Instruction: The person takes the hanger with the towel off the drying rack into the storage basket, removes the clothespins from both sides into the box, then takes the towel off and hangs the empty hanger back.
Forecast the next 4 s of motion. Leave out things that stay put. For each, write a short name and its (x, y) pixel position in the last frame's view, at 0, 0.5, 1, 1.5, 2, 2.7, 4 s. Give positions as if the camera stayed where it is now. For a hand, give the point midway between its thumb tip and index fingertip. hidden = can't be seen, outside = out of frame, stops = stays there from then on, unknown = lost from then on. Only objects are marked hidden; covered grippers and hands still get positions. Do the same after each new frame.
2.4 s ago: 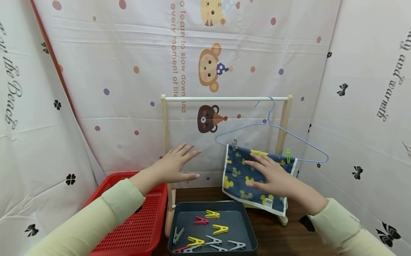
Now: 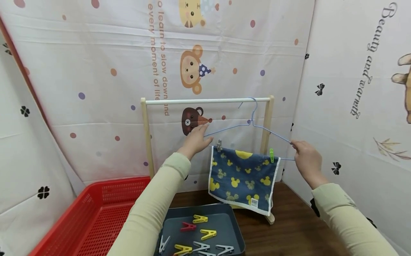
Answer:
blue wire hanger: (252, 126) (253, 117) (251, 114) (245, 121) (235, 128) (217, 127) (184, 118)
blue and yellow patterned towel: (243, 178) (240, 171) (238, 172) (232, 186) (222, 197) (205, 207) (170, 200)
green clothespin: (272, 155) (271, 149) (271, 148) (268, 157) (260, 165) (247, 169) (212, 157)
gray clothespin: (219, 146) (218, 138) (214, 138) (204, 148) (192, 160) (171, 165) (135, 158)
left hand: (212, 130) (215, 122) (215, 117) (203, 125) (190, 144) (167, 147) (127, 141)
right hand: (298, 145) (300, 139) (301, 137) (297, 142) (288, 148) (272, 151) (255, 154)

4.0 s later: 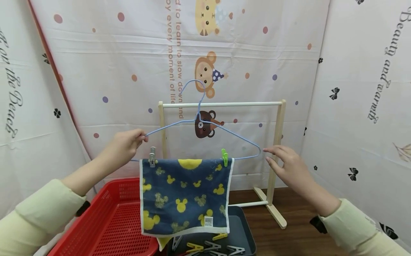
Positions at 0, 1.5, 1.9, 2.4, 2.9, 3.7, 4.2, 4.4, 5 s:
blue wire hanger: (199, 120) (122, 122) (119, 132) (118, 139) (115, 140) (117, 140) (116, 140) (114, 140) (111, 139)
blue and yellow patterned towel: (185, 196) (111, 197) (109, 206) (108, 213) (106, 214) (106, 213) (104, 214) (103, 214) (101, 215)
green clothespin: (225, 157) (153, 153) (151, 162) (150, 168) stops
gray clothespin: (153, 156) (72, 163) (69, 175) (67, 184) (63, 185) (65, 185) (63, 185) (61, 186) (58, 186)
left hand: (146, 140) (56, 145) (52, 159) (49, 169) (44, 169) (47, 167) (44, 168) (42, 167) (39, 167)
right hand: (267, 156) (257, 186) (251, 192) (220, 189) (182, 172) (142, 164) (140, 164) (140, 167) (143, 169)

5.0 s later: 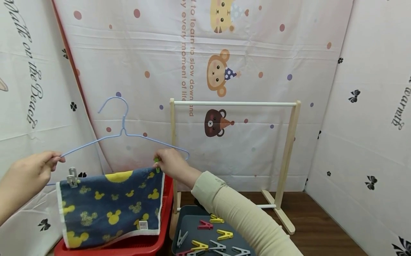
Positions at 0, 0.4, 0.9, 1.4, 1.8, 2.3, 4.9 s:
green clothespin: (157, 165) (158, 166) (159, 162) (169, 156) (182, 161) (194, 173) hidden
left hand: (56, 158) (58, 159) (59, 158) (55, 159) (55, 161) (55, 161) (59, 167)
right hand: (152, 165) (153, 163) (154, 161) (165, 161) (178, 166) (192, 179) unknown

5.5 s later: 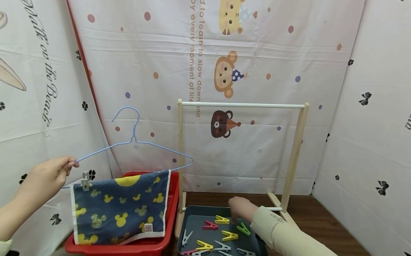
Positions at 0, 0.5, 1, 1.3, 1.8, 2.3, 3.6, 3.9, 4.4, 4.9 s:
blue wire hanger: (134, 142) (135, 143) (139, 143) (140, 143) (140, 144) (141, 143) (146, 144) stops
gray clothespin: (85, 181) (87, 181) (90, 180) (91, 180) (91, 181) (91, 180) (95, 178) (98, 178) (99, 177) (107, 171)
left hand: (72, 164) (72, 166) (77, 166) (78, 165) (77, 165) (78, 163) (83, 163) (85, 165) stops
right hand: (236, 222) (214, 213) (171, 185) (144, 174) (109, 177) (97, 182) (89, 186) (91, 184) (94, 183) (100, 178)

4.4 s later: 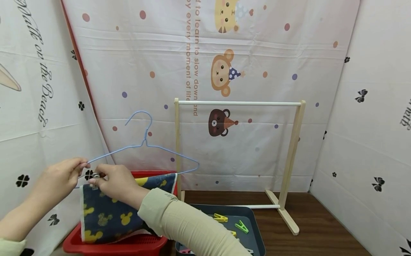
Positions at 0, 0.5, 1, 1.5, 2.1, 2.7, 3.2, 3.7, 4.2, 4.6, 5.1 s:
gray clothespin: (96, 177) (103, 171) (110, 168) (123, 172) (156, 183) (192, 194) (196, 202) (188, 208) (190, 211) (191, 214) (193, 218)
right hand: (90, 183) (97, 177) (103, 175) (117, 181) (151, 192) (190, 204) (196, 210) (193, 219) unknown

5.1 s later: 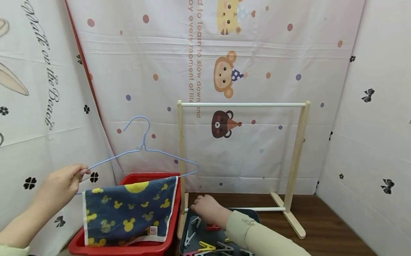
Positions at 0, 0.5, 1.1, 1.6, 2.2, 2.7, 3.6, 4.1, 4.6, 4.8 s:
blue wire hanger: (143, 149) (143, 150) (140, 147) (140, 144) (138, 138) (142, 131) (147, 135) (153, 138) (155, 147) (154, 147)
blue and yellow patterned towel: (128, 212) (129, 212) (128, 211) (128, 210) (132, 206) (136, 197) (138, 198) (135, 191) (137, 179) (140, 176)
left hand: (83, 173) (81, 172) (78, 168) (76, 164) (86, 147) (131, 161) (139, 168) (140, 153) (139, 138) (137, 133)
right hand: (197, 216) (196, 184) (185, 161) (183, 161) (185, 156) (187, 150) (189, 156) (193, 162) (194, 171) (194, 175)

